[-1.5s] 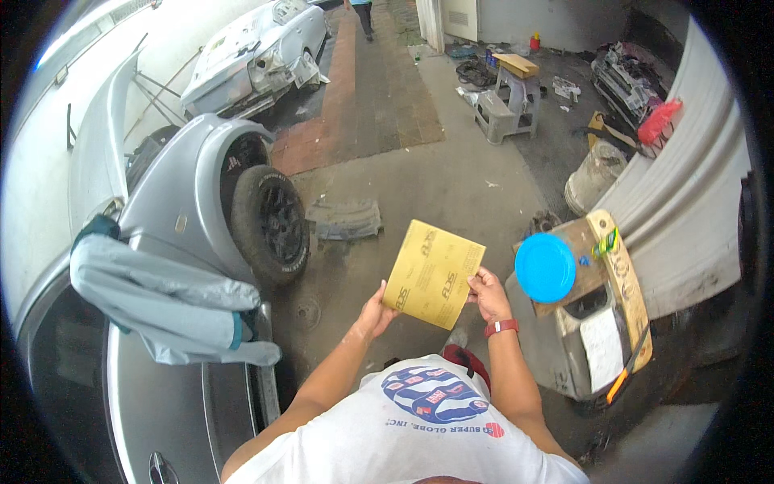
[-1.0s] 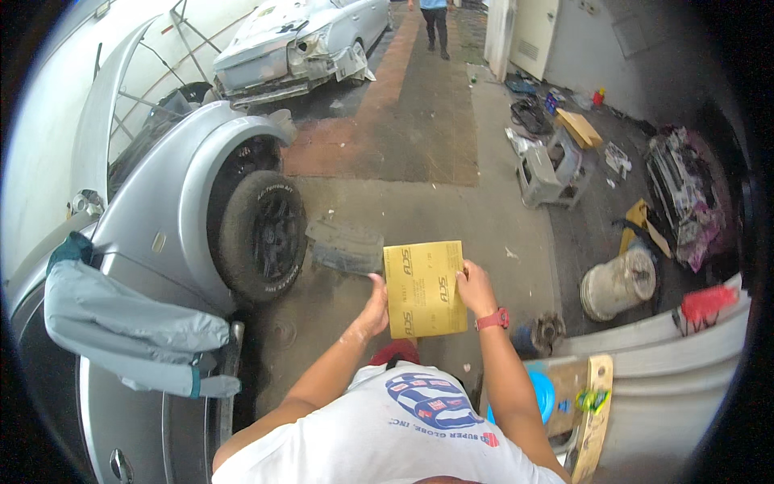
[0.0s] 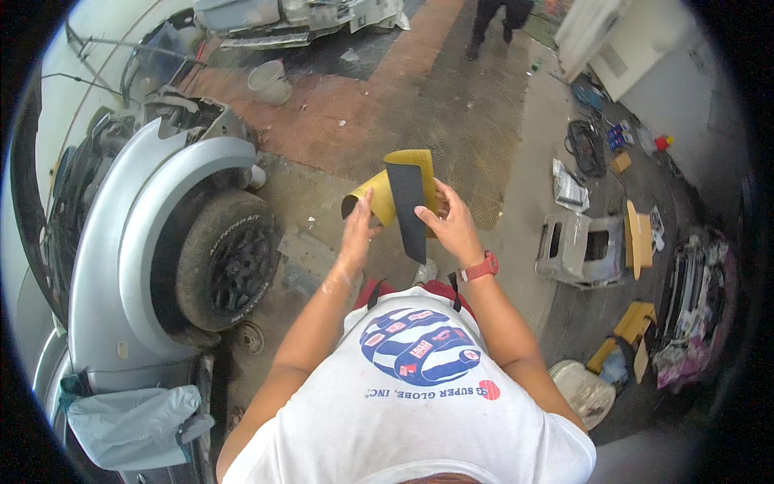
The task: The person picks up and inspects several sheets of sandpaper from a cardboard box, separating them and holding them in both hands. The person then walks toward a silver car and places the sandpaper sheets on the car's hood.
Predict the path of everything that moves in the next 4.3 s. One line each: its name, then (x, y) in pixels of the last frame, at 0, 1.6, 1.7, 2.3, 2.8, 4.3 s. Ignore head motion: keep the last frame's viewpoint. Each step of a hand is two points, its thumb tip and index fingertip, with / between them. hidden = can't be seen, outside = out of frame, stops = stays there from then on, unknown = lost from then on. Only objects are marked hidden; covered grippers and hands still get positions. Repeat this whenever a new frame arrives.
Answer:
yellow-backed black sandpaper sheet: (411, 200) (271, 39) (270, 35) (242, 27) (205, 39) (162, 42)
yellow sandpaper sheet: (370, 198) (278, 25) (275, 22) (240, 18) (198, 37) hidden
left hand: (361, 198)/(371, 189) (259, 37)/(263, 41) (257, 35)/(260, 39) (223, 31)/(229, 33) (186, 47)/(194, 48) (162, 43)/(165, 47)
right hand: (418, 208)/(434, 182) (274, 32)/(275, 35) (272, 29)/(273, 33) (242, 23)/(244, 25) (205, 34)/(208, 35) (160, 41)/(161, 41)

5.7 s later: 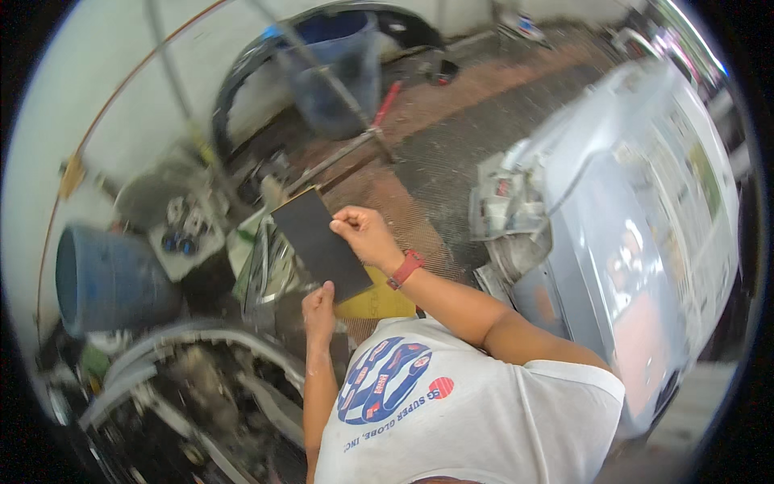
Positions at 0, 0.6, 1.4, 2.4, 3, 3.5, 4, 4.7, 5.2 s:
yellow-backed black sandpaper sheet: (321, 246) (468, 141) (554, 221) (497, 347) (581, 233) (565, 235) (521, 331) (506, 357) (514, 351)
yellow sandpaper sheet: (380, 300) (447, 214) (480, 113) (663, 176) stops
left hand: (329, 283)/(323, 307) (434, 175)/(411, 183) (464, 101)/(476, 103) (654, 158)/(658, 160) (588, 215)/(586, 224) (601, 226)/(584, 227) (542, 322)/(523, 311) (485, 333)/(476, 319) (489, 352)/(529, 343)
right hand: (334, 225)/(334, 227) (495, 144)/(491, 146) (566, 240)/(565, 241) (484, 370)/(482, 369) (585, 254)/(584, 258) (576, 254)/(565, 255) (537, 354)/(526, 354) (517, 387)/(504, 382) (521, 365)/(515, 362)

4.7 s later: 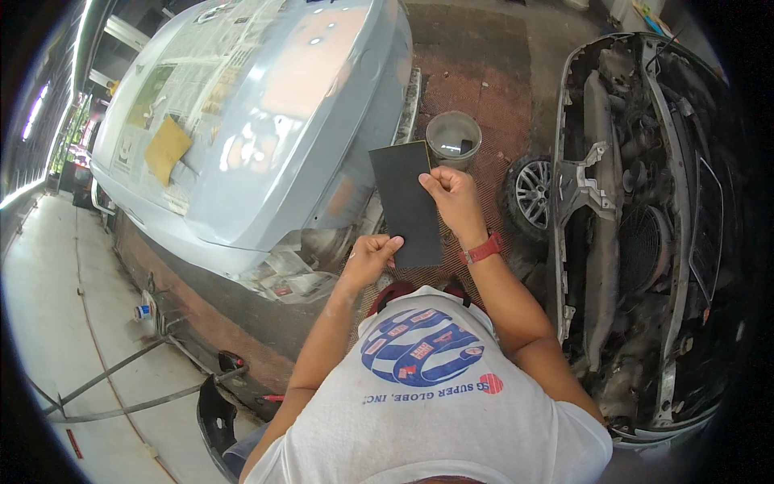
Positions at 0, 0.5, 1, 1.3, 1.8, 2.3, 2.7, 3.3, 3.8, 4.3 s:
yellow-backed black sandpaper sheet: (406, 206) (395, 205) (374, 248) (391, 234) (398, 245) (405, 249) (409, 255) (400, 255) (432, 268) (392, 178)
yellow sandpaper half sheet: hidden hidden hidden hidden hidden hidden hidden (372, 263) (381, 278) (318, 225)
left hand: (400, 241)/(396, 255) (412, 231)/(381, 189) (354, 196)/(352, 181) (364, 193)/(358, 196) (406, 202)/(401, 201) (367, 198)/(367, 190) (367, 233)/(371, 220) (373, 271)/(376, 255) (376, 287)/(373, 258) (316, 247)/(309, 220)
right hand: (423, 176)/(428, 190) (400, 193)/(404, 195) (388, 221)/(396, 221) (410, 198)/(414, 178) (417, 207)/(422, 204) (443, 188)/(436, 168) (446, 211)/(439, 208) (439, 242)/(437, 238) (450, 258)/(448, 243) (415, 216)/(418, 174)

